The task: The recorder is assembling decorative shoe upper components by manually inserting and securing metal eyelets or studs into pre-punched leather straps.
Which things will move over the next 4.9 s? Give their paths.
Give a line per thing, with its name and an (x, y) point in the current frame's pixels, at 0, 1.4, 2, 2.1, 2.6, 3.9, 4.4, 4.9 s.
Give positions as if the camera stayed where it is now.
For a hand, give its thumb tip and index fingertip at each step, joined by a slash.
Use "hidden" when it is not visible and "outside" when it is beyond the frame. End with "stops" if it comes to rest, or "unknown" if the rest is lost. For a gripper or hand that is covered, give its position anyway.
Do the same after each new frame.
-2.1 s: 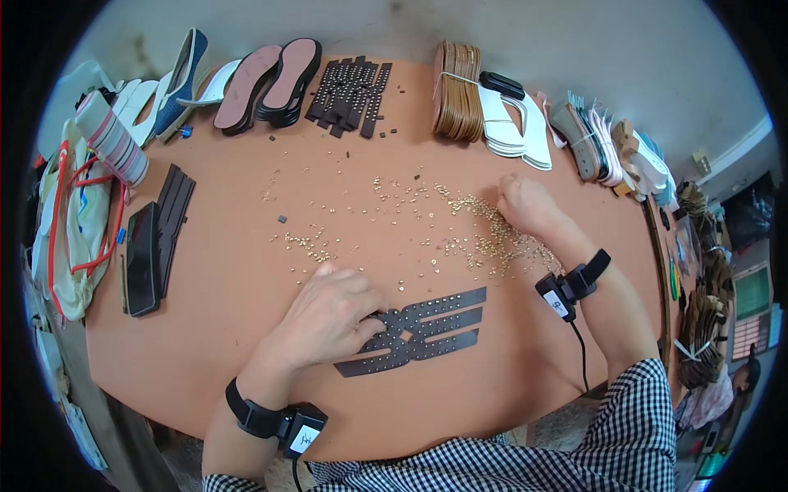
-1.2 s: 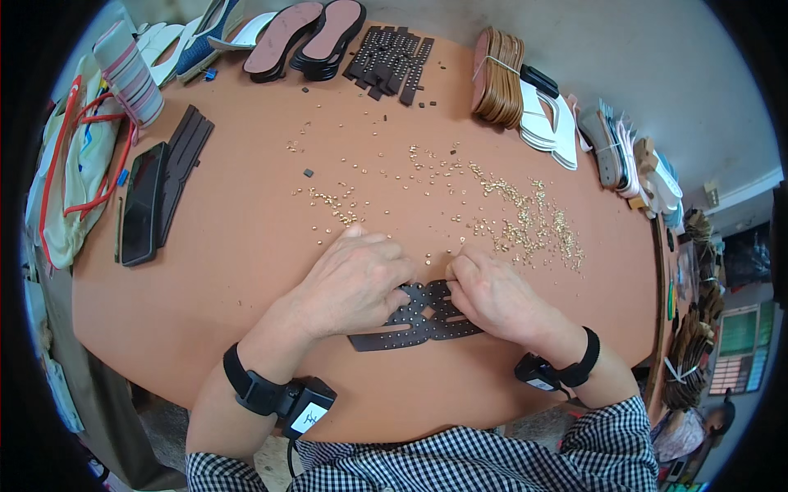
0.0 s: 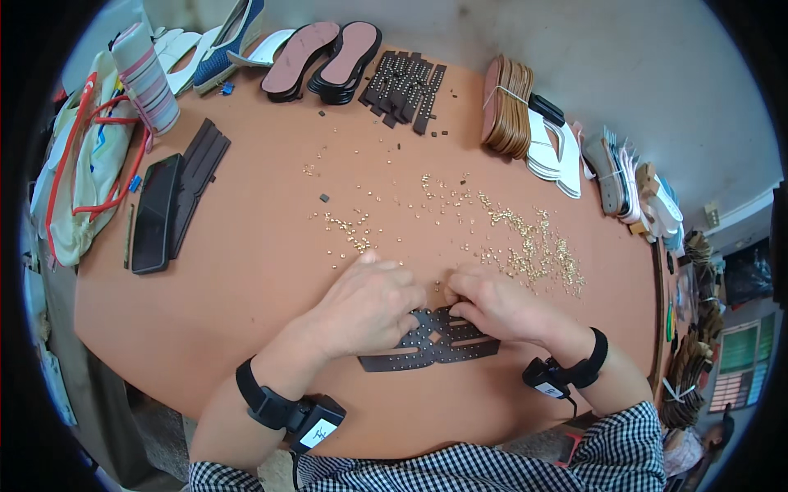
dark brown perforated leather shoe upper: (435, 337) (436, 308) (430, 307) (434, 309) (425, 328) (432, 336) stops
left hand: (408, 321)/(408, 308) (402, 242)/(394, 239) (397, 232)/(388, 232) (397, 229)/(388, 228) (364, 232)/(360, 227) (376, 242)/(374, 242) (374, 240)/(372, 238) (381, 244)/(378, 241)
right hand: (456, 309)/(457, 298) (453, 288)/(456, 276) (455, 277)/(454, 266) (454, 281)/(455, 271) (441, 291)/(439, 279) (522, 236)/(524, 235) (508, 223)/(507, 221) (526, 228)/(521, 224)

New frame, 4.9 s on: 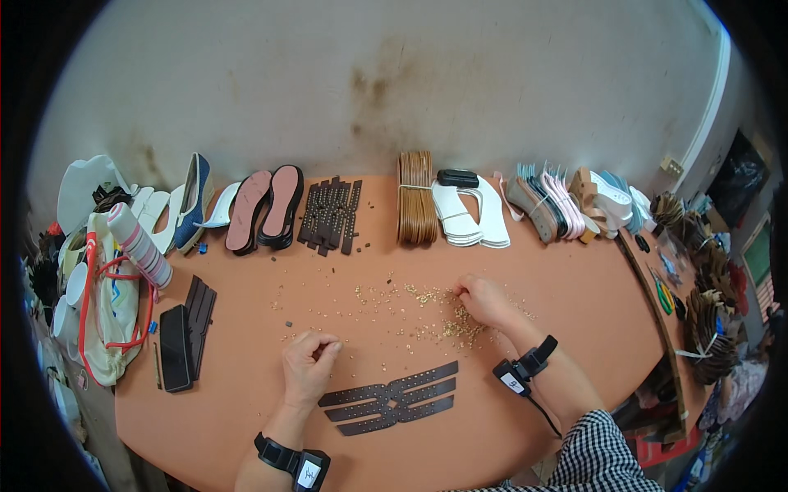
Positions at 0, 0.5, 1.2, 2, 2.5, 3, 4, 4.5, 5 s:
left hand: (336, 346)/(334, 345) (338, 347)/(336, 347) (342, 350)/(340, 348) (345, 351)/(342, 349) (346, 352)/(343, 349) stops
right hand: (464, 293)/(460, 290) (460, 294)/(458, 292) (461, 289)/(456, 288) (454, 301)/(451, 298) (444, 290)/(444, 290) (443, 293)/(443, 283) (446, 377)/(443, 370) stops

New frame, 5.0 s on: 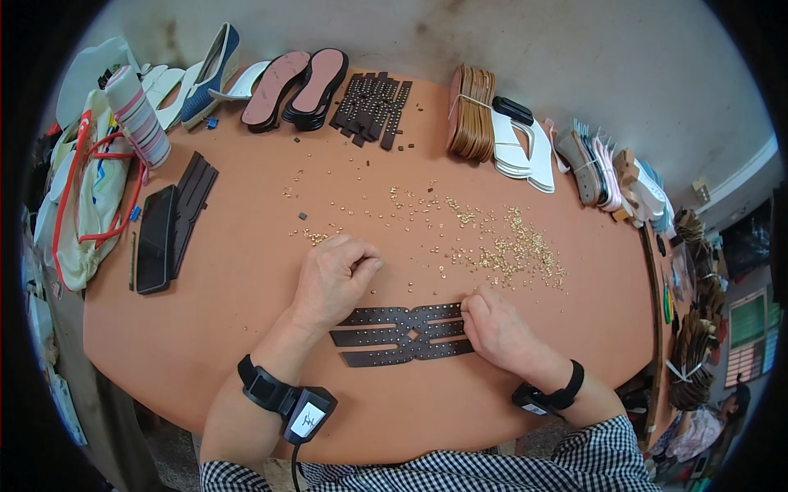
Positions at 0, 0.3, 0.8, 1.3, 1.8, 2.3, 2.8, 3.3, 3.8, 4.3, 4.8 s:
left hand: (375, 262)/(371, 261) (375, 263)/(371, 262) (375, 261)/(371, 258) (374, 262)/(371, 260) (371, 267)/(370, 263) (369, 268)/(369, 263) (371, 269)/(371, 264) (374, 269)/(373, 265) (395, 304)/(398, 296) (391, 323)/(397, 306) (393, 324)/(397, 307)
right hand: (469, 317)/(469, 309) (470, 318)/(467, 310) (473, 319)/(469, 309) (471, 313)/(473, 305) (490, 265)/(493, 256) (499, 260)/(500, 255) (500, 253)/(499, 248) (489, 258)/(488, 254) (485, 253)/(489, 250) (471, 317)/(471, 309) (467, 323)/(469, 314)

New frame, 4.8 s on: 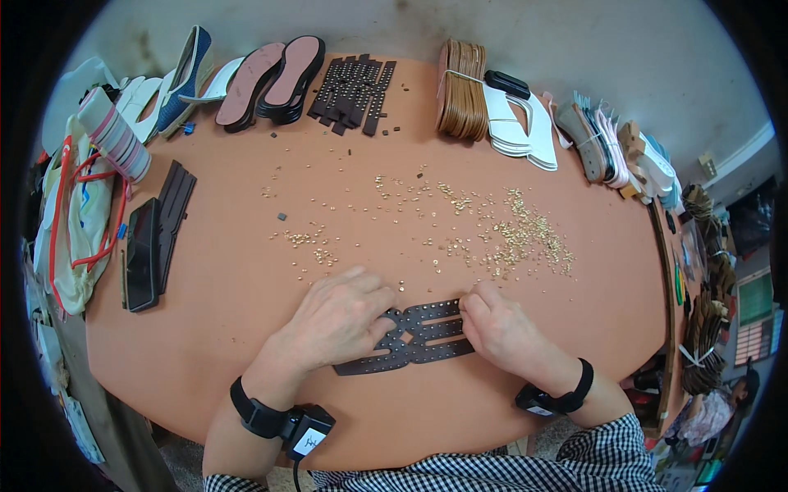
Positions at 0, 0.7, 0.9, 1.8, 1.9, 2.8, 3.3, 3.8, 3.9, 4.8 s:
right hand: (469, 318)/(469, 309) (463, 313)/(466, 304) (462, 312)/(464, 303) (494, 232)/(491, 230) (490, 231)/(489, 227) (476, 283)/(479, 277) (465, 314)/(465, 305) (462, 314)/(464, 305) stops

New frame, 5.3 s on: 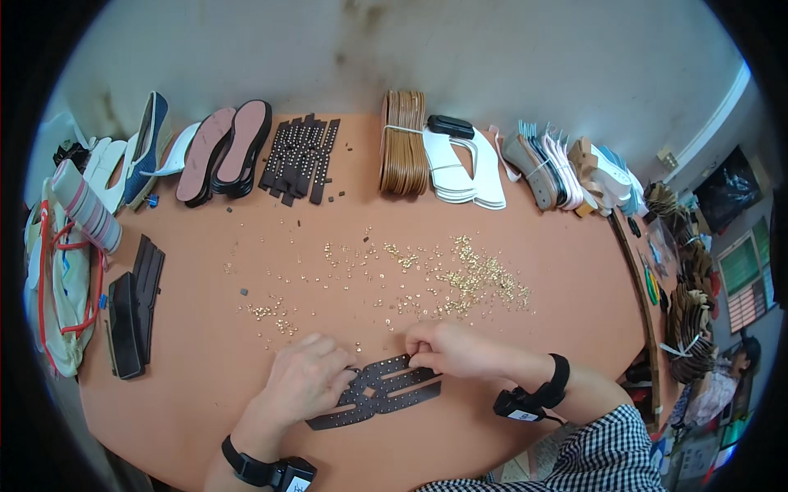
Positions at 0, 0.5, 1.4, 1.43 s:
right hand: (417, 354)/(418, 348) (450, 250)/(450, 249) (437, 316)/(438, 309) (434, 331)/(434, 322)

